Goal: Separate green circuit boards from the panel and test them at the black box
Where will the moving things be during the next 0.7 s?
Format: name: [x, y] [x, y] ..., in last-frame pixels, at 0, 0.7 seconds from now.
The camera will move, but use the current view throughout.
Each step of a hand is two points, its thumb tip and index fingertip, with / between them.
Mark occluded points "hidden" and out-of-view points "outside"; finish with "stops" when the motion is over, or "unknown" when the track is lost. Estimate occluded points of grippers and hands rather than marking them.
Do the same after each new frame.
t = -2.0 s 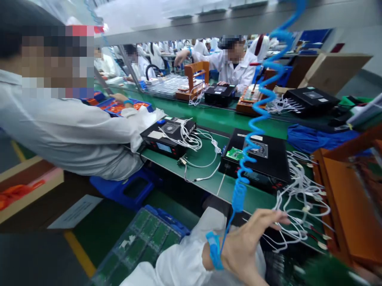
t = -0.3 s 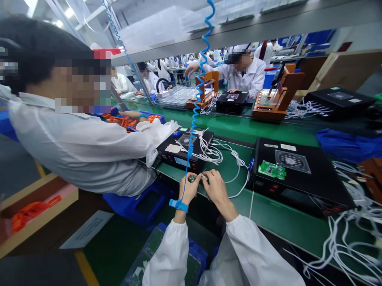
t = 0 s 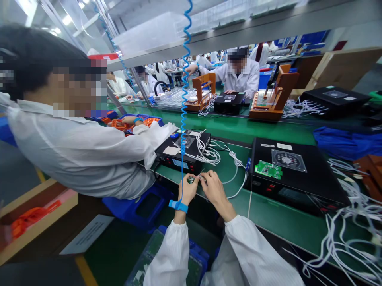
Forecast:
white test cable: [230, 180] [220, 186]

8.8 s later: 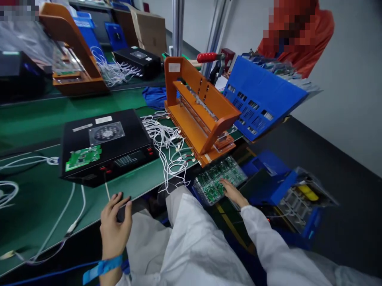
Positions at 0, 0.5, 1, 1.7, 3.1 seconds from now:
green circuit board: hidden hidden [222, 187] [143, 216] [178, 189]
left hand: [132, 203]/[132, 197] [132, 203]/[131, 198] [126, 205]/[130, 198] [160, 230]/[133, 214] [155, 194]/[171, 175]
right hand: [224, 191]/[220, 182] [226, 193]/[218, 184] [223, 191]/[220, 183] [137, 220]/[142, 206] [178, 196]/[179, 167]

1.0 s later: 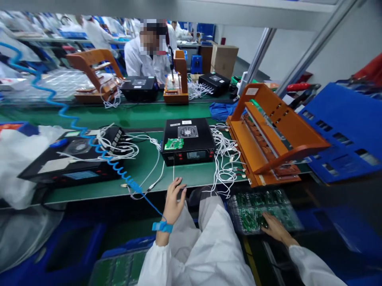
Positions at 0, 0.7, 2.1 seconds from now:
green circuit board: [263, 222] [202, 205] [236, 196]
left hand: [185, 190]/[188, 185] [212, 223]/[191, 199] [220, 190]/[230, 182]
right hand: [264, 226]/[261, 215] [198, 205]/[203, 196] [234, 202]/[239, 177]

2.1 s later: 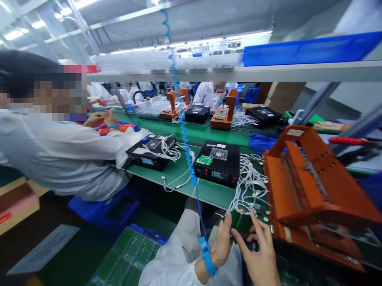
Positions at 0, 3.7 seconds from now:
green circuit board: [241, 226] [278, 235]
left hand: [227, 210]/[241, 210] [281, 229]/[276, 220]
right hand: [238, 230]/[251, 210] [336, 266]/[332, 248]

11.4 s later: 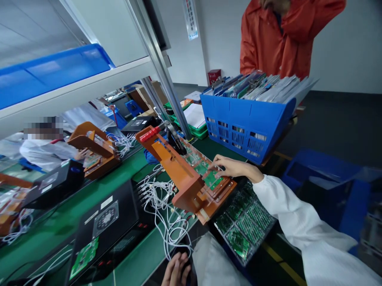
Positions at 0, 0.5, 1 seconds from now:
red-handled fixture lever: [149, 134] [149, 134] [141, 116]
right hand: [215, 177]/[210, 172] [220, 135]/[214, 128] [145, 119]/[137, 119]

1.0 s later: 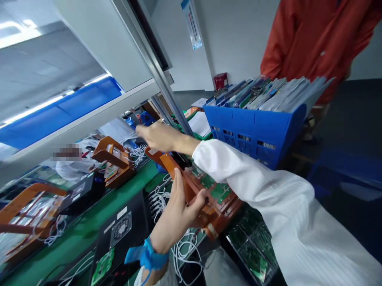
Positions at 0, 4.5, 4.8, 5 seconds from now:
red-handled fixture lever: [146, 135] [177, 151] hidden hidden
left hand: [204, 189]/[179, 168] [146, 245]/[143, 232] outside/[140, 274] outside

